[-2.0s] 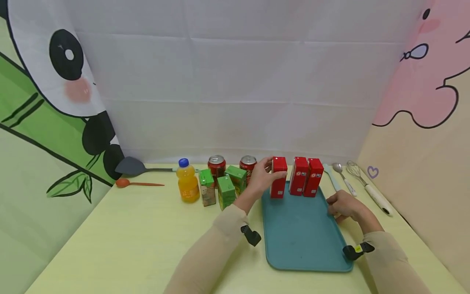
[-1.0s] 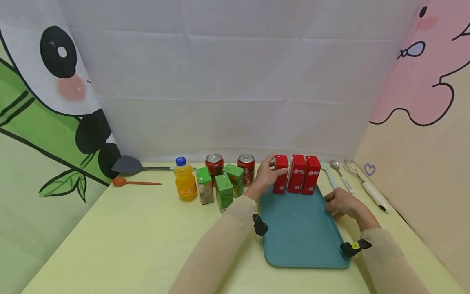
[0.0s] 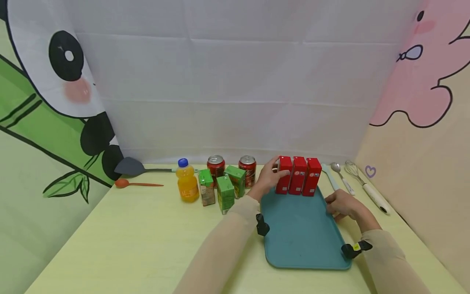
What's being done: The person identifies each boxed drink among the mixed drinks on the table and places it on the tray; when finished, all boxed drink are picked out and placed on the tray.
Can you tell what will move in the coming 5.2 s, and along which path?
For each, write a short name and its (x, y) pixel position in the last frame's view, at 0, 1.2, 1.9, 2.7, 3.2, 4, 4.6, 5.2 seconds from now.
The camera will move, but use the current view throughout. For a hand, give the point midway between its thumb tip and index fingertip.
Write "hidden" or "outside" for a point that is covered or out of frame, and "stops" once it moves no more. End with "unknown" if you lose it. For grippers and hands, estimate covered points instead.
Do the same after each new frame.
green drink carton with barcode: (225, 194) (225, 194) (225, 194) (225, 194) (225, 194) (227, 196) (231, 201) (233, 202)
left hand: (277, 162) (274, 161) (279, 162) (249, 171) (231, 172) (226, 178) (231, 188) (232, 186)

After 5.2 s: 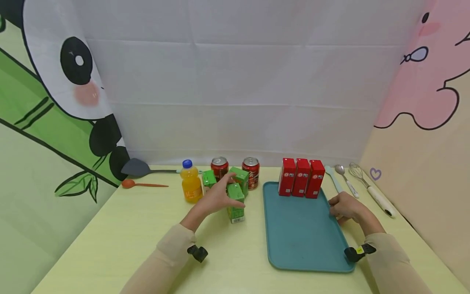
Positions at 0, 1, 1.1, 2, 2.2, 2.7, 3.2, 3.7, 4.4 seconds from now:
green drink carton with barcode: (236, 203) (236, 203) (236, 203) (235, 203) (235, 202) (235, 203) (235, 203) (244, 208) (249, 208)
left hand: (235, 187) (231, 197) (230, 197) (231, 199) (232, 199) (231, 199) (231, 201) (239, 203) (246, 204)

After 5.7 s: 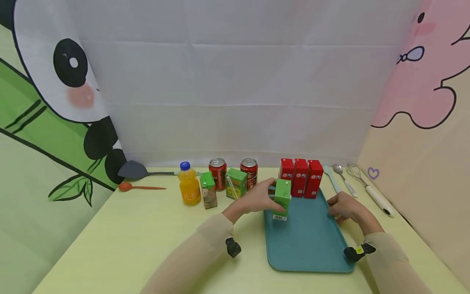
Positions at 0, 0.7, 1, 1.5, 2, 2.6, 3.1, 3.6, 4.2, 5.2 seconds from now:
green drink carton with barcode: (282, 200) (300, 201) (304, 202) (304, 202) (309, 199) (315, 198) stops
left hand: (278, 197) (295, 198) (297, 199) (293, 201) (299, 201) (304, 203) (305, 203) (305, 206) (297, 201) (236, 167)

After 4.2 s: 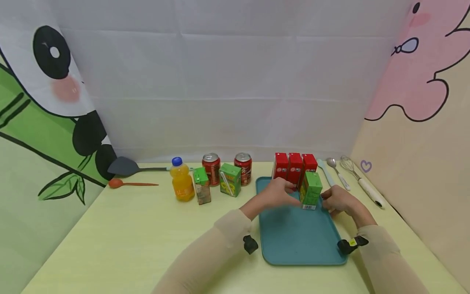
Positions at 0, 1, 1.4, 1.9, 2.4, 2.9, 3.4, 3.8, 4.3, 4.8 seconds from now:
green drink carton with straw: (231, 180) (231, 180) (231, 180) (232, 179) (232, 179) (232, 180) (233, 179) (237, 177) (253, 182) (274, 186)
left hand: (291, 196) (230, 163) (228, 165) (225, 173) (225, 177) (227, 179) (227, 177) (231, 176) (248, 180) (268, 183)

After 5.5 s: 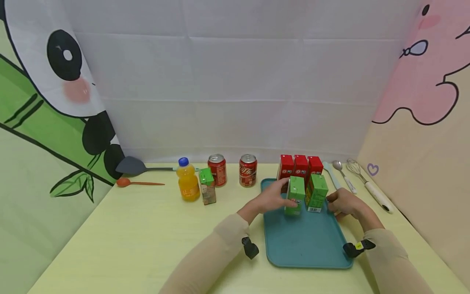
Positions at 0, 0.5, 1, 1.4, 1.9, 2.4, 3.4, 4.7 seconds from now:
beige drink carton with green top: (207, 186) (207, 186) (207, 186) (207, 186) (207, 186) (207, 186) (207, 186) (218, 195)
left hand: (289, 192) (291, 192) (293, 199) (293, 199) (294, 198) (291, 198) (232, 172) (218, 181)

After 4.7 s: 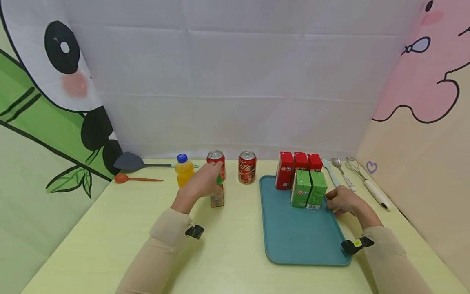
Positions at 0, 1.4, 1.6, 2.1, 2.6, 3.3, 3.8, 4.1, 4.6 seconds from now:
beige drink carton with green top: (217, 191) (217, 190) (217, 189) (220, 188) (245, 185) (278, 188) (282, 192) (284, 191) (286, 191)
left hand: (217, 178) (215, 185) (215, 186) (219, 187) (241, 184) (274, 188) (278, 193) stops

